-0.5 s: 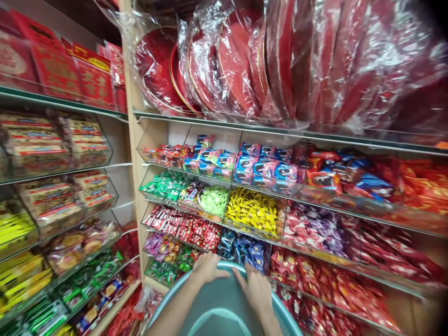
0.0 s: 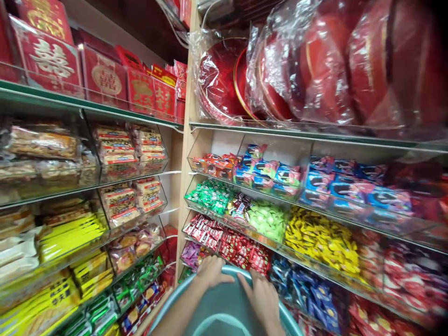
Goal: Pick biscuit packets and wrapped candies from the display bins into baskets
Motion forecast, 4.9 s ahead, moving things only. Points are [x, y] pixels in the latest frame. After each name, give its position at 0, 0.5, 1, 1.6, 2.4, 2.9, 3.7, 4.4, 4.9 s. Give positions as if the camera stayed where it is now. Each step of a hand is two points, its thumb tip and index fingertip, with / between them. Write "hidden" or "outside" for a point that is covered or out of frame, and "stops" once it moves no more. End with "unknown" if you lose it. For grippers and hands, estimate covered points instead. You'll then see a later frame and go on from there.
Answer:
teal plastic basket: [224, 310] [186, 274] [196, 273] [198, 273] [193, 298] [234, 312] outside outside outside
left hand: [235, 281]/[223, 272] [198, 253]/[194, 248] [205, 250]/[202, 245] [209, 252]/[203, 248] [206, 258]/[203, 255] [244, 265]/[236, 260] [269, 275]/[255, 268] [268, 277]/[254, 269] [277, 283]/[261, 273]
right hand: [242, 274]/[248, 276] [203, 247]/[210, 254] [213, 250]/[219, 248] [217, 255]/[223, 250] [209, 270]/[220, 253] [279, 297]/[279, 280] [334, 248]/[335, 230] [320, 247]/[322, 232] [327, 239]/[323, 228]

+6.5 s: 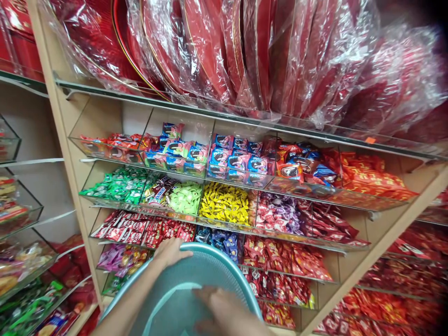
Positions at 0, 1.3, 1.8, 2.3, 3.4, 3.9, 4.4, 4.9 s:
teal plastic basket: [186, 301] [186, 301] [186, 304] [186, 306] [187, 315] [187, 310] [189, 304] [185, 302]
right hand: [195, 331]/[192, 301] [227, 218]/[232, 208] [230, 219]/[231, 210] [231, 217]/[232, 210] [198, 288]/[197, 283] unknown

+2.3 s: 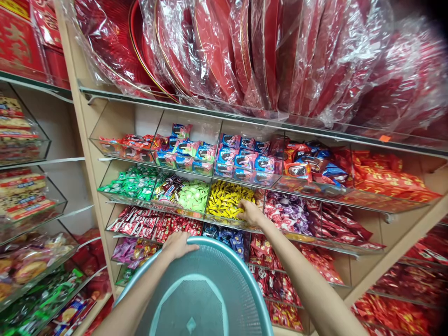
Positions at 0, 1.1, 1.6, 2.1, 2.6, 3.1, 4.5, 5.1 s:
teal plastic basket: [194, 298] [195, 306] [195, 301] [197, 296] [193, 294] [193, 297] [195, 284] [196, 285]
handful of yellow wrapped candies: hidden hidden hidden hidden hidden hidden [242, 197] [192, 305]
right hand: [238, 215]/[238, 208] [206, 280]/[205, 276] unknown

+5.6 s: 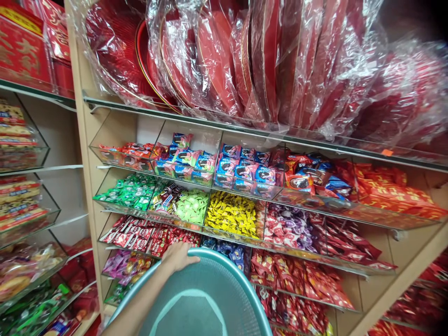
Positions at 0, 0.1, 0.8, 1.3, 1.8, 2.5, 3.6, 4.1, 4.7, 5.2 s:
teal plastic basket: [192, 303] [192, 302] [189, 300] [184, 303] [185, 314] [185, 323] [187, 322] [187, 321] [186, 320] [180, 315]
left hand: [200, 258]/[191, 253] [200, 258]/[191, 253] [197, 259]/[188, 255] [191, 259]/[181, 255] [193, 260]/[182, 256] [193, 259]/[182, 255] [196, 260]/[185, 256] [195, 259]/[185, 256] [195, 259]/[185, 256] [188, 260]/[178, 255]

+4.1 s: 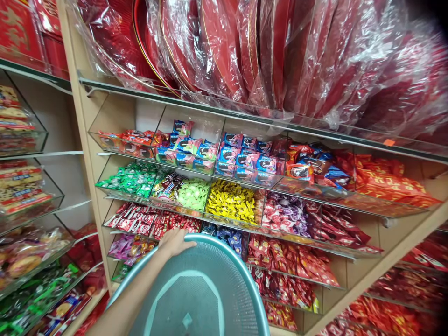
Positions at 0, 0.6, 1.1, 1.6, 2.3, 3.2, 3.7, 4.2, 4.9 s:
teal plastic basket: [189, 295] [188, 294] [183, 290] [182, 290] [184, 290] [188, 293] [188, 294] [189, 293] [184, 292]
handful of yellow wrapped candies: hidden hidden hidden hidden [237, 191] [184, 314] hidden hidden hidden

